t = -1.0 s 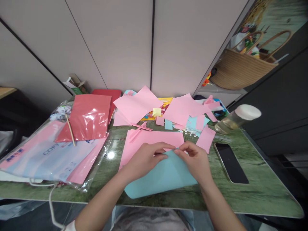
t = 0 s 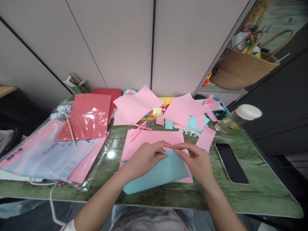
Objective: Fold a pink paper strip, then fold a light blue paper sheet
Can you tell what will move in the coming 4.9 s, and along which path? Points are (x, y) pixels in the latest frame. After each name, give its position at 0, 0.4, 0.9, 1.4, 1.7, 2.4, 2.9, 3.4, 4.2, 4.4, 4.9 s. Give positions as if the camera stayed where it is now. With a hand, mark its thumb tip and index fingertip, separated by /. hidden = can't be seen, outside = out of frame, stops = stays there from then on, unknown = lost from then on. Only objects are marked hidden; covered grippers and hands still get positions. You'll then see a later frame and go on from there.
light blue paper sheet: (160, 173) (166, 162) (171, 162) (171, 160) (171, 161) (169, 163) stops
left hand: (165, 155)/(174, 149) (159, 156)/(163, 147) (145, 150)/(143, 145) stops
right hand: (176, 150)/(173, 147) (187, 146)/(187, 144) (203, 148)/(205, 143) (202, 147)/(205, 143) (202, 147)/(205, 143) (200, 152)/(200, 149) stops

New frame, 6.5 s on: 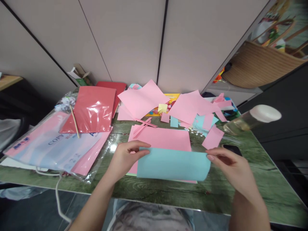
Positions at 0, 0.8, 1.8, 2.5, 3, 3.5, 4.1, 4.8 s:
light blue paper sheet: (173, 165) (165, 150) (166, 149) (165, 152) (166, 153) (165, 152) (163, 152) (162, 153)
left hand: (148, 150)/(149, 147) (147, 138)/(150, 138) (150, 166)/(151, 143) (152, 170)/(151, 142) (153, 170)/(151, 142) (153, 170)/(150, 142) (145, 169)/(144, 141) (143, 173)/(146, 147)
right hand: (208, 156)/(206, 153) (180, 138)/(175, 137) (149, 192)/(147, 186) (180, 184)/(176, 171) (189, 180)/(189, 167) (171, 178)/(169, 166) (186, 179)/(186, 168) (179, 158)/(186, 147)

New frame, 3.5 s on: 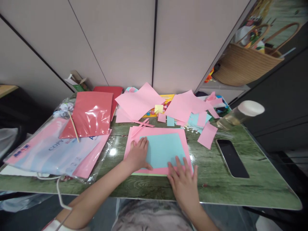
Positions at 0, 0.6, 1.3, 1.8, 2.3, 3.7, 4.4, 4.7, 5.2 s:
light blue paper sheet: (163, 151) (161, 151) (161, 151) (166, 150) (177, 154) (167, 157) stops
left hand: (153, 169)/(149, 142) (145, 168)/(142, 142) (143, 172)/(144, 147) (142, 166)/(143, 151) (129, 154)/(133, 147) (160, 158)/(161, 144) (160, 159)/(160, 144) (159, 159)/(159, 144) (153, 164)/(155, 150)
right hand: (169, 174)/(168, 163) (184, 174)/(183, 164) (176, 155)/(182, 145) (187, 152)/(189, 151) (180, 183)/(174, 181) (186, 176)/(177, 173) (186, 176)/(178, 174) (187, 175)/(179, 174) (191, 165)/(187, 167)

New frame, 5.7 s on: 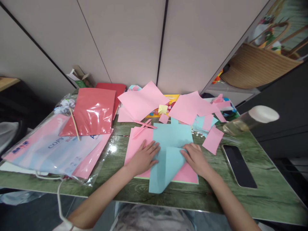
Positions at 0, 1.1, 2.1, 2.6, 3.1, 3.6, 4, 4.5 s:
light blue paper sheet: (170, 152) (164, 146) (169, 149) (200, 147) (194, 147) (164, 153) stops
left hand: (159, 162)/(161, 148) (157, 159)/(159, 144) (156, 155)/(158, 143) (155, 154)/(157, 143) (149, 148)/(154, 141) (140, 141)/(144, 139) (142, 143)/(147, 141) (141, 144)/(147, 142)
right hand: (182, 151)/(183, 153) (165, 138)/(167, 138) (176, 157)/(175, 143) (232, 141)/(229, 139) (203, 157)/(196, 157) (187, 160)/(183, 164) stops

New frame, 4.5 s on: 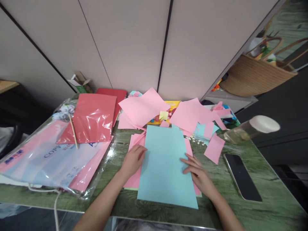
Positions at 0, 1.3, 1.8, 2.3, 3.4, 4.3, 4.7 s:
light blue paper sheet: (166, 162) (172, 158) (172, 157) (165, 152) (166, 148) stops
left hand: (142, 153)/(148, 151) (152, 162)/(156, 153) (154, 164)/(158, 153) (153, 159)/(156, 148) (153, 160)/(156, 149) (154, 169)/(158, 154) (155, 181)/(160, 162)
right hand: (191, 171)/(185, 175) (196, 165)/(190, 167) (195, 171)/(191, 171) (166, 144)/(167, 145) unknown

